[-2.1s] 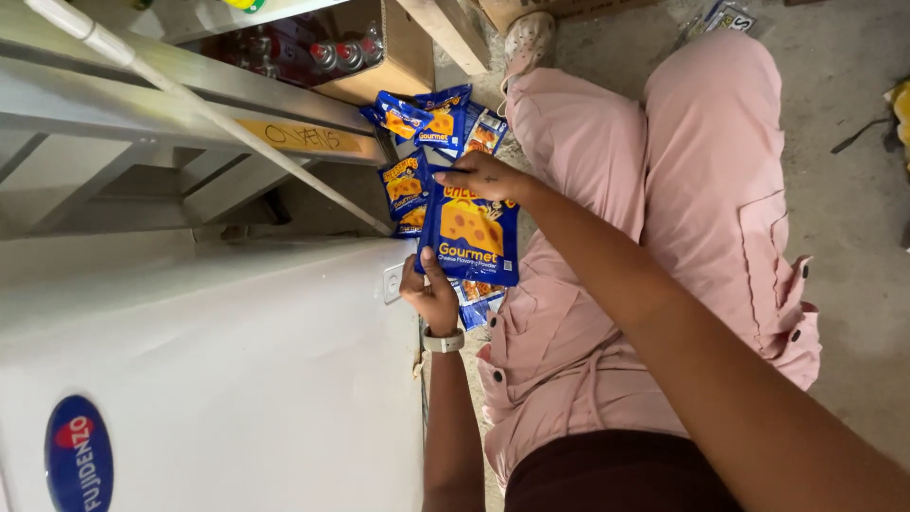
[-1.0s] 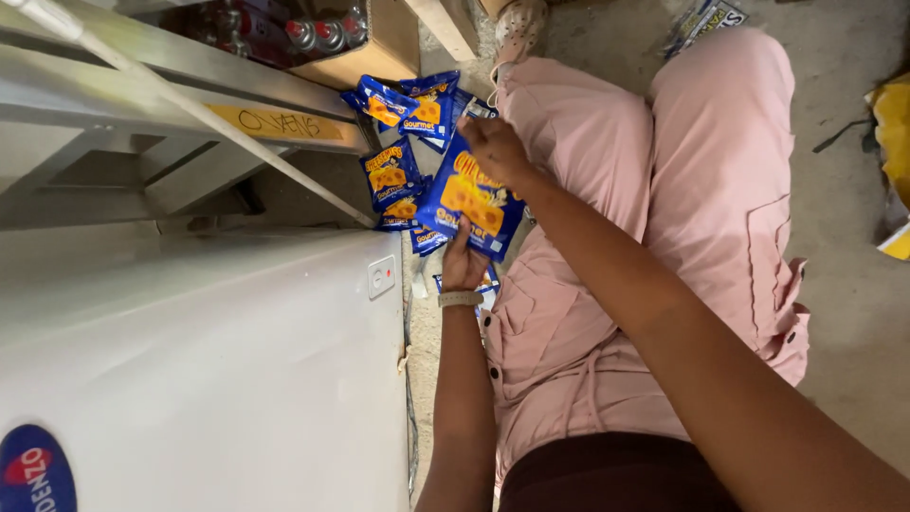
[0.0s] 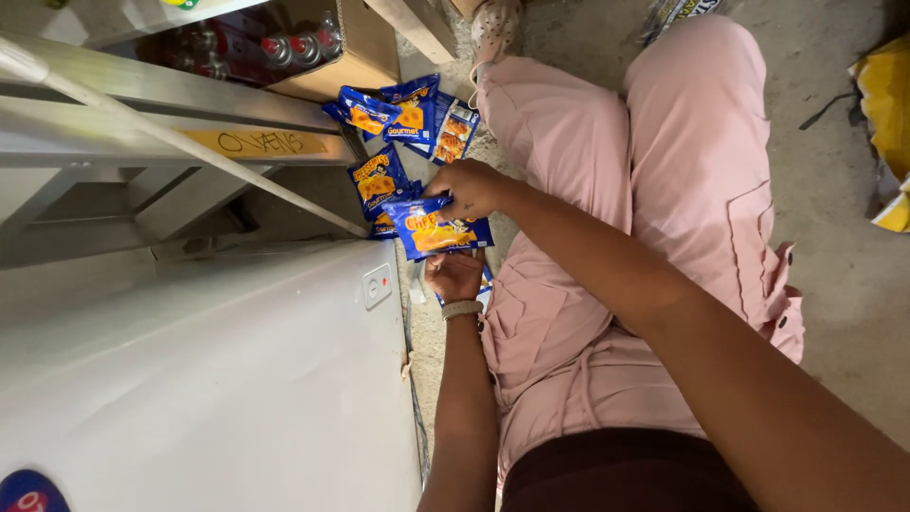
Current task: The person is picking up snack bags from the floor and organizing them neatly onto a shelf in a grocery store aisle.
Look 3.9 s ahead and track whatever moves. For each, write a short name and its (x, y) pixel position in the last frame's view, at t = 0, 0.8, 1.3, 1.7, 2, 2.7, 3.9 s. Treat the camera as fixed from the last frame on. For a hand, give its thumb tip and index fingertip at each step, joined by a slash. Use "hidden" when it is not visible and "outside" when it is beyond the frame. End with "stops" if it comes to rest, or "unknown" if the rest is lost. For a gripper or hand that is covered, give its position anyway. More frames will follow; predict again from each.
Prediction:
blue Cheesemiss cheese powder packet: (439, 228) (426, 227) (421, 219) (416, 221) (399, 216) (401, 209) (380, 228)
left hand: (438, 256)/(440, 229) (419, 248)/(429, 229) (410, 252)/(421, 224) (432, 247)/(431, 229) (414, 251)/(412, 227) (378, 280)/(387, 248) (332, 249)/(352, 228)
right hand: (441, 223)/(427, 202) (455, 230)/(432, 212) (437, 187)/(439, 185) (416, 182)/(421, 179) (409, 174)/(410, 172) (409, 156)/(397, 163) (395, 171)/(378, 190)

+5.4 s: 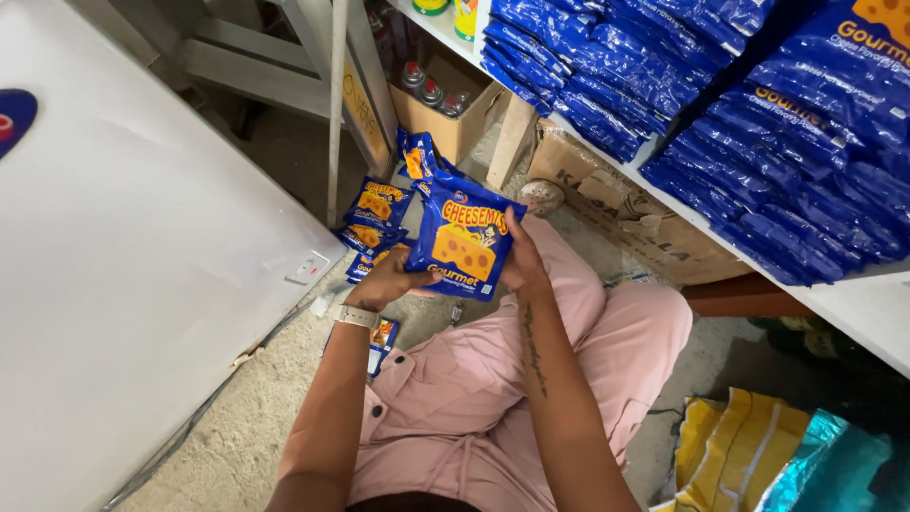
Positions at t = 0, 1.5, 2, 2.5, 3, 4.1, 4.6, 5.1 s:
blue Cheesemiss cheese powder packet: (466, 239) (446, 264) (451, 229) (758, 169) outside outside outside hidden
left hand: (439, 278)/(443, 264) (401, 245)/(431, 247) (373, 216)/(422, 204) (615, 146)/(685, 147) (705, 196)/(751, 202) (427, 205)/(464, 201) (434, 232)/(461, 223) (329, 290)/(341, 285)
right hand: (512, 208)/(483, 207) (495, 218)/(462, 229) (485, 256)/(482, 218) (788, 248)/(812, 187) outside outside outside (681, 110)/(697, 73)

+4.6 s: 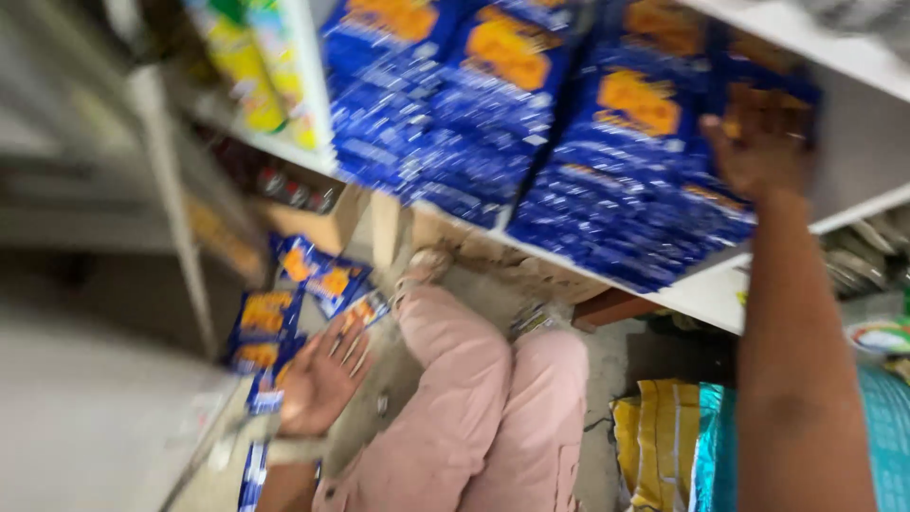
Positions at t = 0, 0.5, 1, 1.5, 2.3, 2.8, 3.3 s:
blue Cheesemiss cheese powder packet: (273, 385) (273, 385) (273, 385) (302, 335) (322, 315) (314, 319) (286, 364)
left hand: (314, 338)/(344, 317) (223, 421)/(236, 410) (287, 400)/(293, 395) (303, 363)/(307, 356) (301, 349)/(311, 348) (252, 365)/(279, 353) (296, 342)/(271, 345)
right hand: (703, 126)/(738, 84) (496, 188)/(497, 157) (330, 349)/(344, 350) (332, 340)/(328, 341) (343, 321)/(339, 343) (336, 321)/(329, 315) (344, 299)/(316, 313)

